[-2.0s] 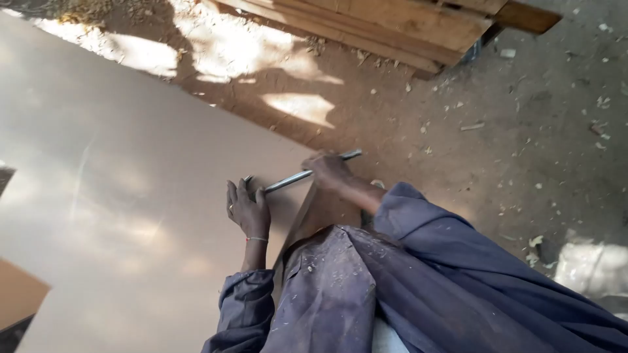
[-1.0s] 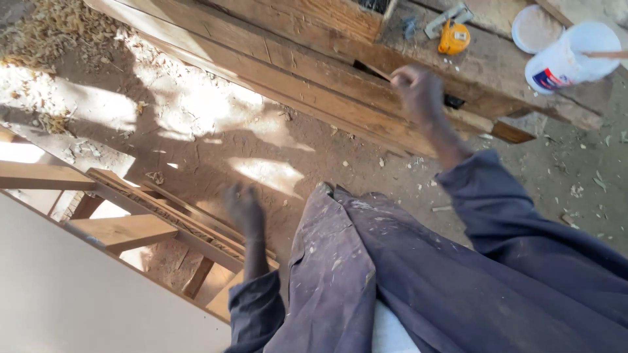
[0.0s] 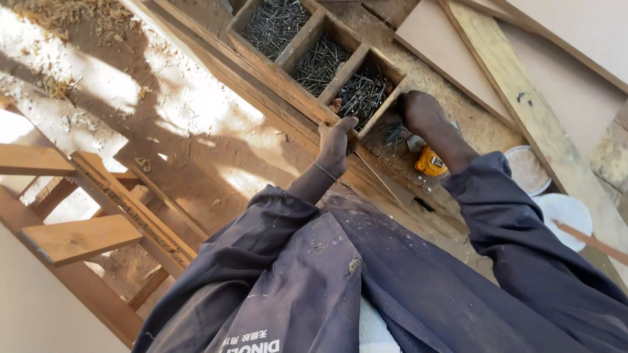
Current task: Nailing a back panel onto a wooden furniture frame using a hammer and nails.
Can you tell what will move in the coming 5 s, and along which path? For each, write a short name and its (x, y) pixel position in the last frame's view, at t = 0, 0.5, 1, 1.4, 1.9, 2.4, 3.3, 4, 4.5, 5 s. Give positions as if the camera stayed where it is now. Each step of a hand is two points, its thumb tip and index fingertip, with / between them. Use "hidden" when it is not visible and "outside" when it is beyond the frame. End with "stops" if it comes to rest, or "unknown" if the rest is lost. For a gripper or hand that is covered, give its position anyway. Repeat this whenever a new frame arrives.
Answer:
left hand: (356, 119)/(330, 122) (337, 106)/(287, 100) (276, 165)/(278, 156) (238, 239)/(240, 229) outside outside outside outside outside outside
right hand: (406, 112)/(405, 111) (420, 71)/(416, 71) (309, 158)/(313, 160) (269, 208)/(272, 205) outside outside outside outside outside outside

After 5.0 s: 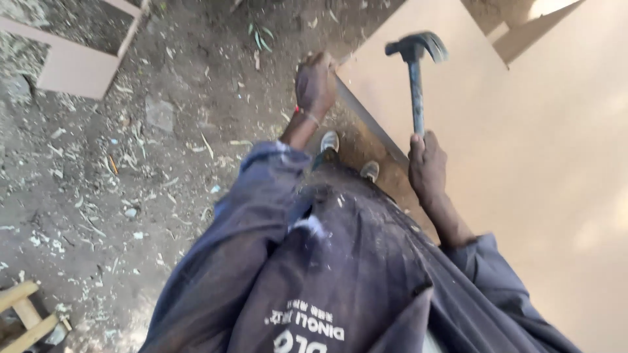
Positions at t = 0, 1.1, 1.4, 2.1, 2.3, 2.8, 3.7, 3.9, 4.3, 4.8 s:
metal claw hammer: (417, 106) (417, 96) (420, 105) (395, 99) (422, 101) (451, 88) (462, 163) (460, 186) (389, 200) (436, 263)
single steel nail: (342, 63) (344, 69) (341, 64) (340, 64) (342, 64) (341, 78) (341, 80) (370, 102) (374, 118) (376, 120)
left hand: (325, 70)/(332, 71) (340, 76)/(337, 74) (334, 66)/(332, 67) (329, 64)/(327, 70) (330, 66)/(334, 71) (329, 80)/(333, 83) (324, 79)/(328, 83) (356, 91)/(357, 100) (369, 101)/(373, 105) (368, 98)/(387, 91)
right hand: (417, 134)/(417, 150) (414, 119)/(413, 137) (418, 132)/(416, 150) (398, 121)/(405, 134) (421, 127)/(416, 145) (444, 117)/(433, 129) (456, 183)/(447, 203) (451, 205)/(439, 220) (373, 218)/(360, 225) (395, 265)/(394, 242)

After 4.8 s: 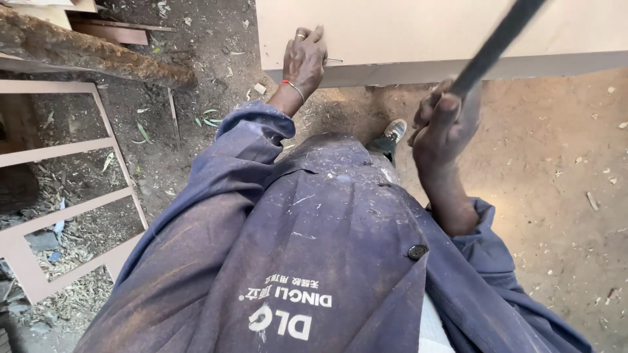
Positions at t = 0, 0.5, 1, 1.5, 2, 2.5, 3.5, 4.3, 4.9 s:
metal claw hammer: (481, 61) (419, 108) (466, 75) (419, 112) (536, 83) (479, 101) (494, 102) (446, 110) (444, 114)
single steel nail: (335, 60) (335, 46) (334, 59) (350, 49) (415, 54) (413, 56) hidden (417, 53) (416, 54)
left hand: (313, 53)/(319, 32) (311, 43)/(318, 53) (312, 54)/(319, 45) (324, 47)/(332, 55) (395, 42)/(403, 32) (394, 44)/(397, 42) (395, 48)/(408, 51) (390, 47)/(403, 54) (391, 48)/(402, 53)
right hand: (453, 101)/(436, 96) (412, 136)/(403, 142) (447, 110)/(437, 111) (423, 136)/(417, 138) (524, 108)/(503, 123) (466, 118)/(456, 126) (487, 126)/(474, 144) (446, 127)/(447, 138) (443, 133)/(446, 139)

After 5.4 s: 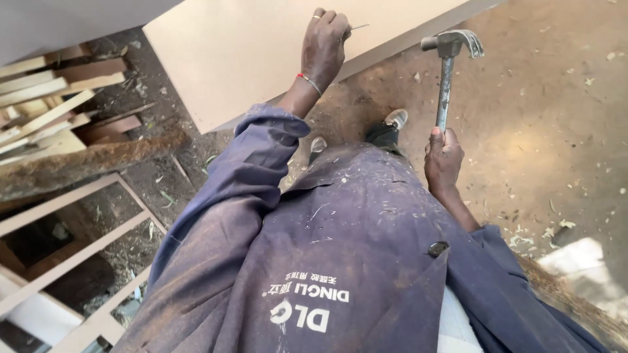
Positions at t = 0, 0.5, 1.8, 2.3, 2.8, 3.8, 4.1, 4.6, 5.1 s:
metal claw hammer: (444, 100) (493, 90) (519, 46) (605, 65) outside outside outside outside outside
single steel nail: (359, 26) (435, 10) outside outside outside outside outside outside outside
left hand: (334, 30)/(342, 38) (405, 8)/(417, 16) (424, 5)/(437, 6) outside outside outside outside outside outside
right hand: (438, 126)/(431, 144) (477, 118)/(463, 136) (506, 79)/(500, 93) (576, 94)/(556, 117) outside/(626, 98) outside/(614, 39) outside outside outside

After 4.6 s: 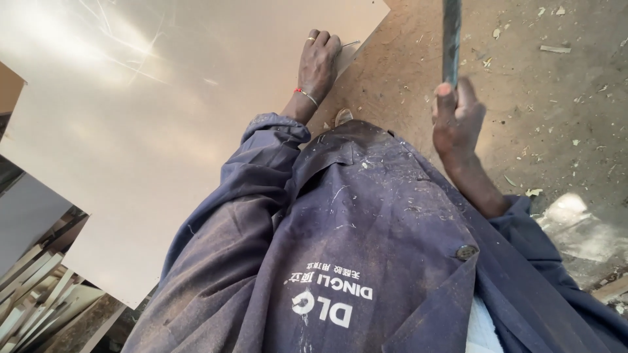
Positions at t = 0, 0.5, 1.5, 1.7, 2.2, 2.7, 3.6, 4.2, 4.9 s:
metal claw hammer: (450, 54) (411, 69) outside outside outside hidden hidden hidden hidden
single steel nail: (350, 43) (353, 42) (352, 46) outside outside outside hidden hidden hidden
left hand: (325, 51)/(334, 53) (333, 45)/(338, 54) (343, 56)/(342, 53) outside outside outside unknown
right hand: (444, 88)/(436, 95) (417, 98)/(429, 103) outside outside outside outside unknown

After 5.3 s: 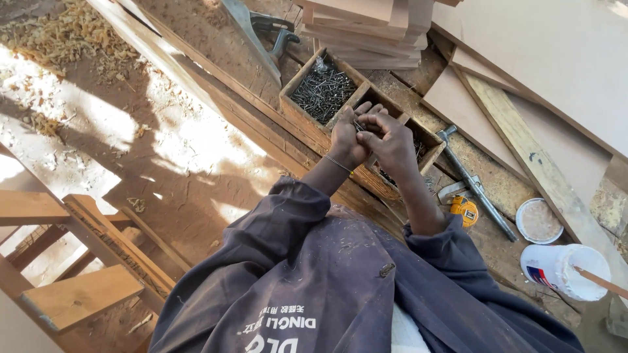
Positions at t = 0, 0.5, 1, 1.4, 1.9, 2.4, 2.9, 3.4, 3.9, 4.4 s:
handful of steel nails: (359, 126) (356, 128) (334, 127) (347, 136) (355, 134) (367, 122) (363, 117) (371, 119) (363, 124) (371, 123)
left hand: (348, 107)/(370, 103) (337, 103)/(362, 98) (307, 95)/(338, 103) (335, 100)/(353, 115) (343, 112)/(356, 113) (345, 107)/(371, 103) (355, 96)/(370, 102) (356, 96)/(383, 106) (351, 100)/(370, 101) (361, 103)/(369, 96)
right hand: (358, 129)/(359, 114) (381, 106)/(369, 99) (364, 131)/(360, 120) (358, 136)/(360, 121) (387, 105)/(387, 97) (383, 110)/(383, 106) (404, 107)/(403, 105) (391, 108)/(392, 108) (399, 117)/(398, 117) (382, 128)/(380, 129)

